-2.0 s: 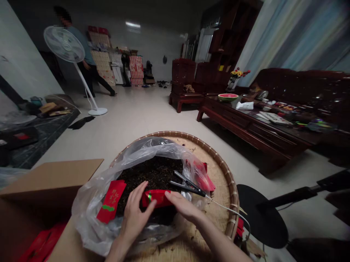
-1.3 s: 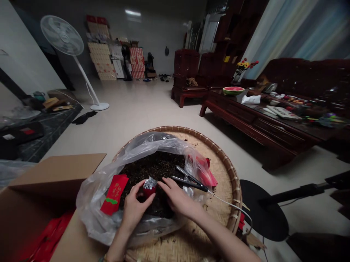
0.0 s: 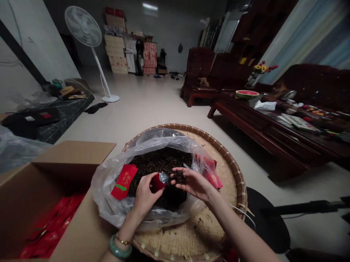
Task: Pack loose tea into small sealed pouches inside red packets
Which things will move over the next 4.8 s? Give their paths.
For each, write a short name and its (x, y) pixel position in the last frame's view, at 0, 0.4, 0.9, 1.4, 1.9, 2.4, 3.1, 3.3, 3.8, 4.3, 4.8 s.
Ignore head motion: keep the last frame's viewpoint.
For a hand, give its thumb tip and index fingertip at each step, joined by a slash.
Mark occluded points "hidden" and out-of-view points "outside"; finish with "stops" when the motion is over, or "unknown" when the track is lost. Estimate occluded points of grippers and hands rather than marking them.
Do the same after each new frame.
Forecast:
right hand: (183, 176)/(175, 170) (177, 185)/(172, 171) (174, 183)/(166, 172) (177, 178)/(170, 172) (175, 186)/(171, 184) (180, 179)/(179, 177) (166, 178)/(164, 171) (169, 181)/(164, 175) (170, 178)/(159, 168) (167, 182)/(156, 175) (157, 193)/(158, 188)

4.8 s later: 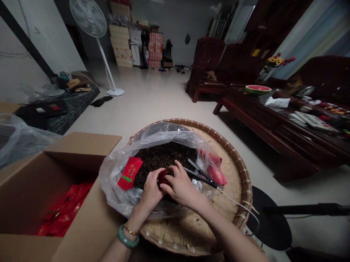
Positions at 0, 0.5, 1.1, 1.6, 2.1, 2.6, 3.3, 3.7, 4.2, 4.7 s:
red tea packet with green band: (164, 178) (162, 180) (162, 179) (163, 186) (161, 183) (161, 184) (161, 183) (168, 179) (172, 185) (172, 192)
left hand: (163, 184)/(165, 170) (165, 182)/(163, 169) (165, 182)/(162, 165) (161, 186)/(160, 163) (163, 183)/(151, 163) (163, 184)/(152, 163) (164, 187)/(153, 164) (169, 188)/(169, 179) (178, 191)/(176, 181) (175, 179)/(174, 183)
right hand: (162, 186)/(163, 181) (170, 173)/(168, 176) (170, 181)/(166, 175) (167, 185)/(164, 185) (167, 180)/(160, 177) (163, 182)/(160, 181) (163, 188)/(163, 189) (175, 173)/(177, 182) (177, 177)/(177, 181) (175, 178)/(180, 182)

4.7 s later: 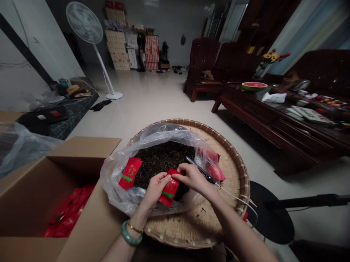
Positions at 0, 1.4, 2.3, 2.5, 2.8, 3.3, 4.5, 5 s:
black handheld heat sealer: (203, 172) (193, 167) (184, 172) (182, 171) (183, 171) (184, 171) (203, 171) (203, 171)
left hand: (173, 176)/(172, 180) (177, 182)/(174, 176) (182, 186)/(178, 178) (181, 185)/(176, 181) (181, 187)/(176, 180) (181, 187)/(175, 181) (182, 192)/(179, 186) (181, 190)/(178, 184)
right hand: (173, 175)/(178, 178) (192, 171)/(192, 156) (181, 180)/(178, 169) (180, 175)/(176, 170) (181, 178)/(178, 170) (181, 176)/(178, 171) (176, 166)/(174, 171) (180, 177)/(177, 176)

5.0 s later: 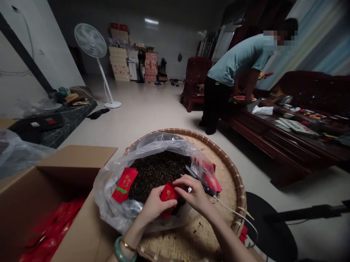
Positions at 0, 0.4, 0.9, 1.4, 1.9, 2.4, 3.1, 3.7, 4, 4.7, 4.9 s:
red tea packet with green band: (168, 199) (172, 198) (170, 195) (173, 199) (174, 204) (176, 209) (173, 214) (169, 217) (168, 218) (170, 208) (166, 207)
black handheld heat sealer: (201, 183) (201, 183) (201, 183) (201, 183) (201, 183) (201, 183) (201, 183) (201, 183) (201, 183) (201, 183) (193, 178)
left hand: (176, 202)/(174, 196) (177, 206)/(176, 200) (170, 194)/(168, 185) (171, 195)/(171, 199) (171, 198)/(173, 200) (173, 200)/(173, 204) (172, 195)/(172, 196) (173, 199)/(172, 198) (172, 201)/(171, 201) (177, 207)/(174, 205) (174, 202)/(172, 201)
right hand: (176, 188)/(173, 187) (176, 187)/(176, 193) (179, 191)/(176, 192) (180, 197)/(176, 197) (176, 198)/(173, 198) (178, 199)/(179, 203) (177, 196)/(175, 197) (176, 197)/(174, 201) (186, 184)/(186, 184) (178, 181)/(173, 190) (190, 181)/(194, 167)

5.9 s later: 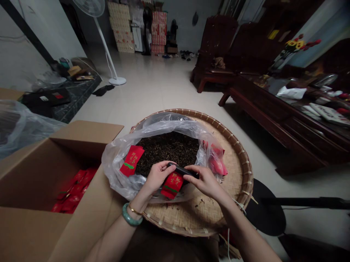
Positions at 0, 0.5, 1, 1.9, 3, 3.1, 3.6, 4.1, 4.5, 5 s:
red tea packet with green band: (173, 184) (173, 182) (173, 180) (174, 184) (170, 179) (169, 181) (148, 178) hidden hidden hidden
black handheld heat sealer: (185, 171) (184, 170) (186, 172) (207, 170) stops
red tea packet with green band: (132, 161) (132, 161) (132, 161) (132, 161) (132, 161) (132, 161) (132, 161) (132, 161) (133, 160) (157, 170)
left hand: (176, 166)/(176, 165) (175, 165)/(176, 165) (180, 182)/(178, 178) (181, 187)/(178, 179) (167, 164)/(168, 167) (166, 165)/(167, 168) (146, 162)/(148, 163) (116, 164)/(117, 159) (131, 158)/(132, 152) (160, 161)/(157, 157)
right hand: (185, 177)/(181, 173) (183, 175)/(180, 171) (186, 173)/(183, 174) (179, 167)/(177, 172) unknown

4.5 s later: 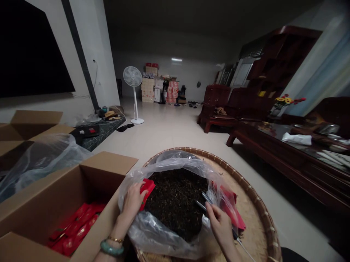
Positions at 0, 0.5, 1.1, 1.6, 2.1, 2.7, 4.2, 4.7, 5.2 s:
red tea packet with green band: (145, 192) (169, 204) (178, 202) (179, 209) (179, 211) (182, 214) (171, 204) (170, 201) (173, 203)
left hand: (145, 190)/(146, 184) (172, 194)/(169, 191) (177, 207)/(178, 211) (177, 214)/(177, 216) (175, 219)/(177, 206) (175, 217)/(185, 201) (167, 195)/(168, 196) (166, 193)/(174, 190) (173, 197)/(181, 195)
right hand: (205, 206)/(207, 220) (178, 194)/(174, 182) (189, 203)/(186, 204) (186, 206)/(182, 204) (189, 204)/(180, 211) (183, 204)/(174, 206) (186, 206)/(182, 199) (191, 198)/(189, 193) (184, 195)/(179, 188)

